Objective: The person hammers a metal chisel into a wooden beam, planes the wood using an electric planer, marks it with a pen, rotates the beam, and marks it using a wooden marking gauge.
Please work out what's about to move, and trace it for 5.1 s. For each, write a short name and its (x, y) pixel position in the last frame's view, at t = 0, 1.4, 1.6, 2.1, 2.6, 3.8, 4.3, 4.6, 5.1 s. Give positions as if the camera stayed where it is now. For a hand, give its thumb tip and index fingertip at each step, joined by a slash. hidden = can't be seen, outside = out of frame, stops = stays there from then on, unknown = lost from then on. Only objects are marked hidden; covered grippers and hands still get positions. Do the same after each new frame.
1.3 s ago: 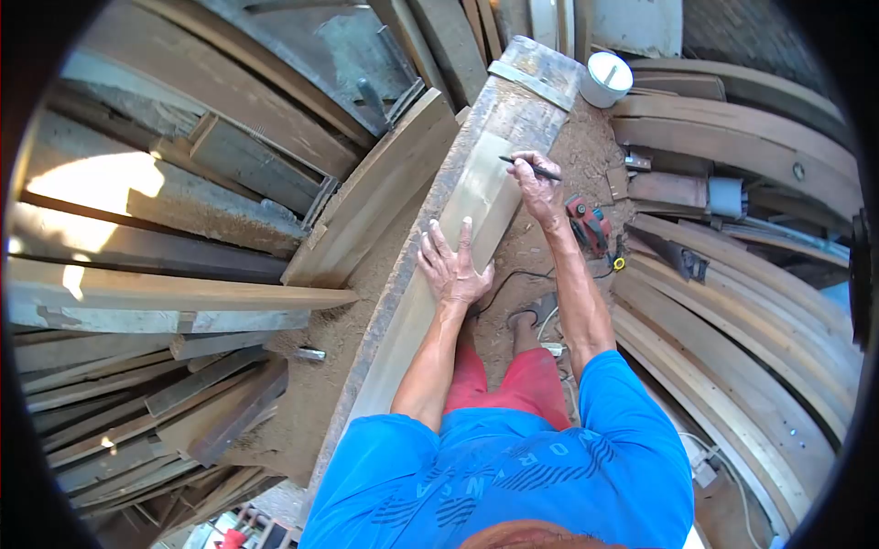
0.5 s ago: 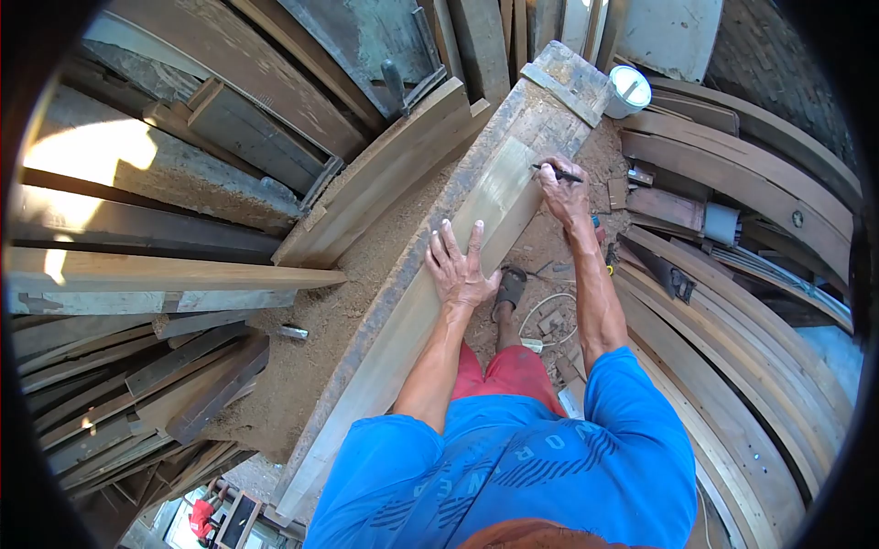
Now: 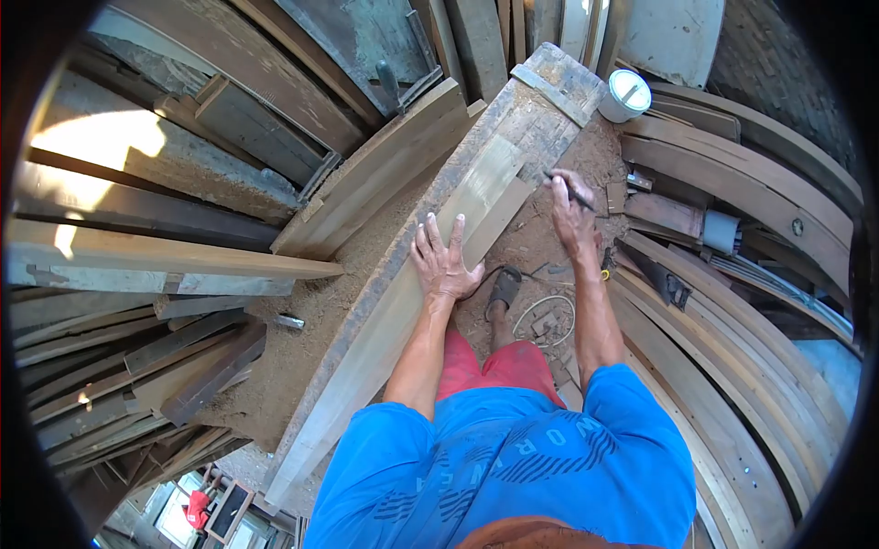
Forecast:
long pale wooden beam: (396, 310) (318, 363) stops
black pen: (570, 192) hidden (351, 397) (353, 385) (321, 416) (262, 503) stops
left hand: (479, 267)/(459, 215) (416, 463)/(412, 458) (424, 480)/(426, 477) (429, 460)/(431, 452) (399, 470)/(401, 464) (277, 496)/(287, 502) stops
right hand: (559, 178)/(554, 174) (356, 400)/(349, 381) (355, 409)/(344, 387) (359, 398)/(343, 373) (318, 426)/(308, 407) (265, 507)/(266, 504) stops

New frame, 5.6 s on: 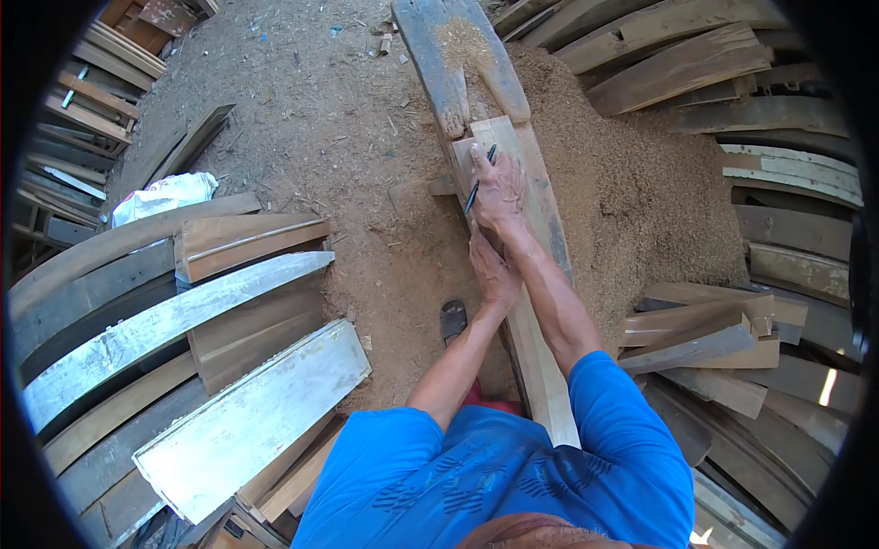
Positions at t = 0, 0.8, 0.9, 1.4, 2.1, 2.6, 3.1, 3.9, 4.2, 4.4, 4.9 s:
long pale wooden beam: (530, 336) (530, 336) (530, 336) (530, 336) (530, 336) (530, 336) (530, 336) (530, 336) (566, 463) (570, 461) (580, 472)
black pen: (479, 180) (566, 357) (561, 376) (540, 476) (550, 514) (560, 486) (535, 469) (487, 462) (485, 466) (479, 459) (471, 459)
left hand: (513, 241)/(474, 221) (511, 239)/(473, 221) (507, 250)/(479, 224) (541, 439)/(545, 438) (551, 494)/(545, 492) (563, 441)/(556, 443) (542, 435)/(574, 426) (523, 420)/(568, 439) (526, 422)/(572, 434) (540, 421)/(577, 430) (568, 437)/(587, 429)
right hand: (476, 173)/(475, 153) (566, 342)/(566, 342) (561, 359)/(561, 351) (532, 466)/(537, 447) (548, 502)/(550, 489) (561, 468)/(566, 451) (534, 470)/(539, 462) (487, 467)/(484, 463) (487, 470)/(483, 467) (478, 464)/(475, 462) (470, 461)/(465, 458)

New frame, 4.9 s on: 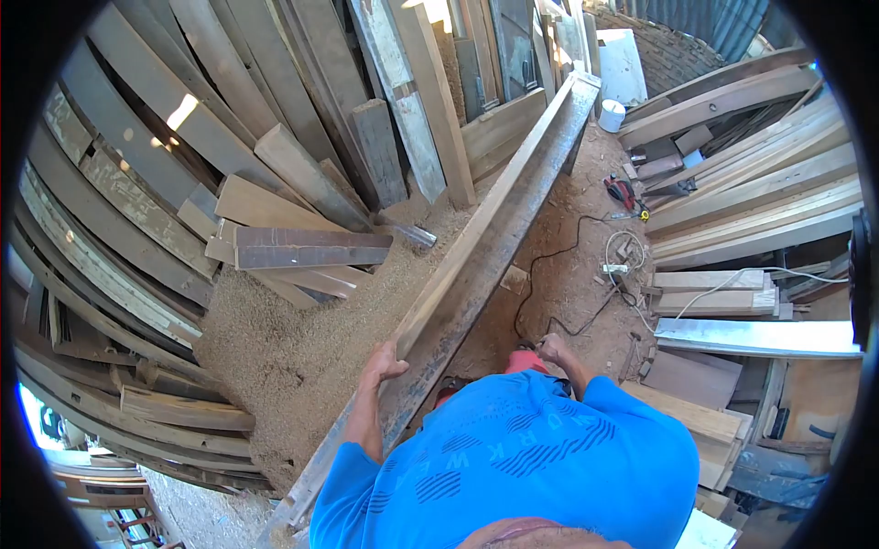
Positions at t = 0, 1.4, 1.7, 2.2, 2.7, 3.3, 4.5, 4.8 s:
long pale wooden beam: (442, 291) (463, 230) (483, 207) (497, 179) (484, 183) (504, 158) (517, 165) (518, 170)
black pen: (536, 346) (594, 301) (608, 289) (619, 281) (642, 227) (660, 220) (627, 121) (609, 96)
left hand: (407, 369)/(401, 335) (472, 244)/(456, 225) (502, 192)/(491, 174) (527, 159)/(514, 149) (526, 161)/(513, 150) (547, 126)/(537, 117) (563, 96)/(554, 88) (564, 95)/(554, 89)
right hand: (537, 347)/(539, 350) (591, 295)/(590, 301) (609, 284)/(605, 290) (618, 274)/(616, 282) (643, 220)/(641, 225) (662, 214)/(660, 217) (625, 119)/(624, 121) (609, 93)/(606, 92)

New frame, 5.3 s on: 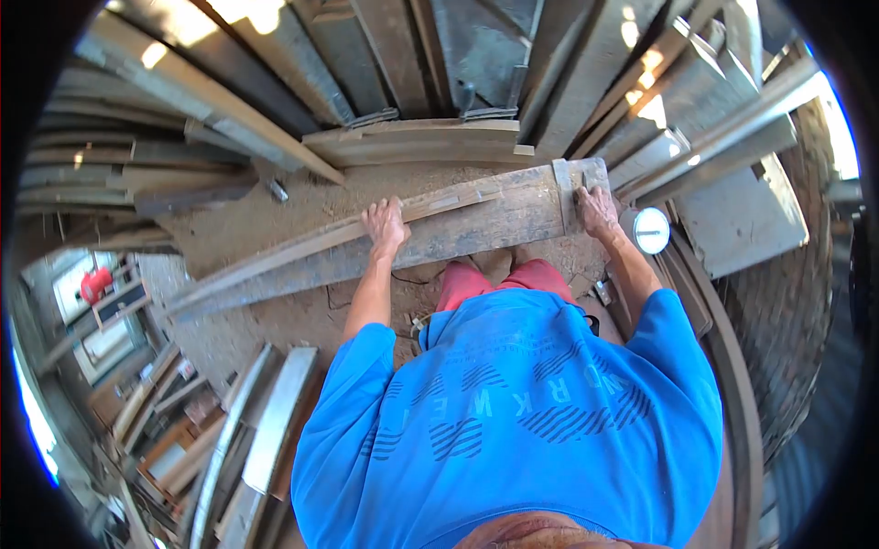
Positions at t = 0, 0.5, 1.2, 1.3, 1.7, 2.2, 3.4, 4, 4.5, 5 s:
long pale wooden beam: (336, 235) (312, 251) (308, 247) (287, 256) (269, 270) (288, 276) (316, 257) (313, 253) stops
left hand: (399, 223)/(398, 208) (401, 228)/(399, 213) (438, 306)/(420, 296) (449, 321)/(441, 306) (424, 297)/(412, 286) (434, 293)/(429, 284) (440, 303)/(439, 301) (444, 306)/(442, 304) (436, 315)/(437, 314) (440, 314)/(441, 315)
right hand: (587, 207)/(583, 193) (522, 189)/(523, 155) (454, 211)/(457, 193) (451, 215)/(456, 196) (456, 219)/(455, 194) (468, 235)/(457, 216) (461, 221)/(456, 208) (473, 214)/(464, 190) (477, 208)/(471, 184) (478, 208)/(478, 187)

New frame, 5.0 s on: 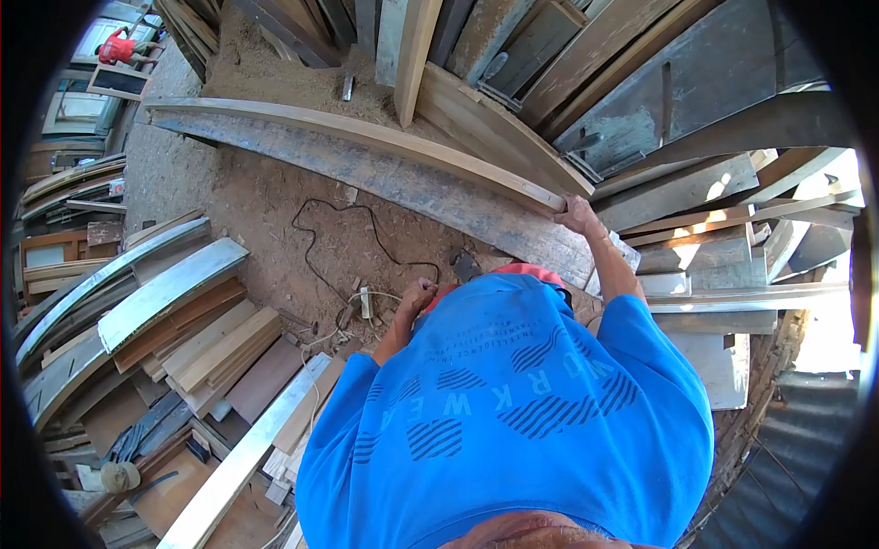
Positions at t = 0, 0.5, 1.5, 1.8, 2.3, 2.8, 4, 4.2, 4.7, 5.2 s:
long pale wooden beam: (385, 140) (327, 125) (323, 131) (320, 137) (352, 144) (335, 141) (365, 136) stops
left hand: (434, 287)/(431, 290) (433, 285)/(427, 294) (436, 277)/(434, 284) (451, 249)/(458, 251) unknown
right hand: (552, 218)/(558, 205) (552, 213)/(561, 201) (544, 229)/(553, 215) (537, 243)/(546, 226) (535, 236)/(547, 225) (535, 237)/(546, 223) (543, 219)/(554, 205) stops

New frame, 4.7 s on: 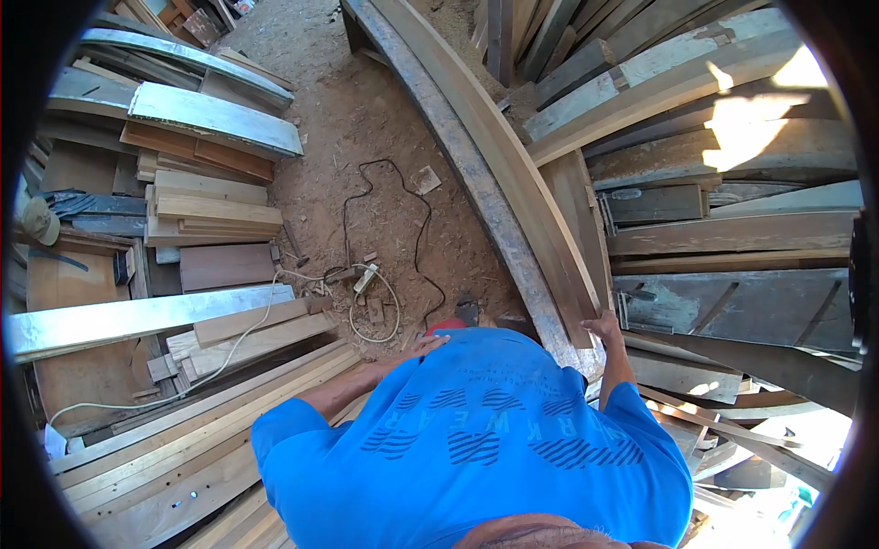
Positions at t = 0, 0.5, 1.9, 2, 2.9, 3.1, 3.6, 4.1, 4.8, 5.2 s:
long pale wooden beam: (508, 158) (509, 159) (493, 151) (489, 147) (475, 133) (472, 146) (488, 182) (494, 193) (483, 164) (471, 153)
right hand: (582, 325)/(597, 317) (580, 326)/(596, 319) (567, 333)/(583, 328) (566, 335)/(581, 329) (538, 311)/(554, 304) (536, 308)/(550, 302) (546, 321)/(561, 307) (573, 348)/(576, 339) (519, 275)/(532, 258) (523, 274)/(540, 259)

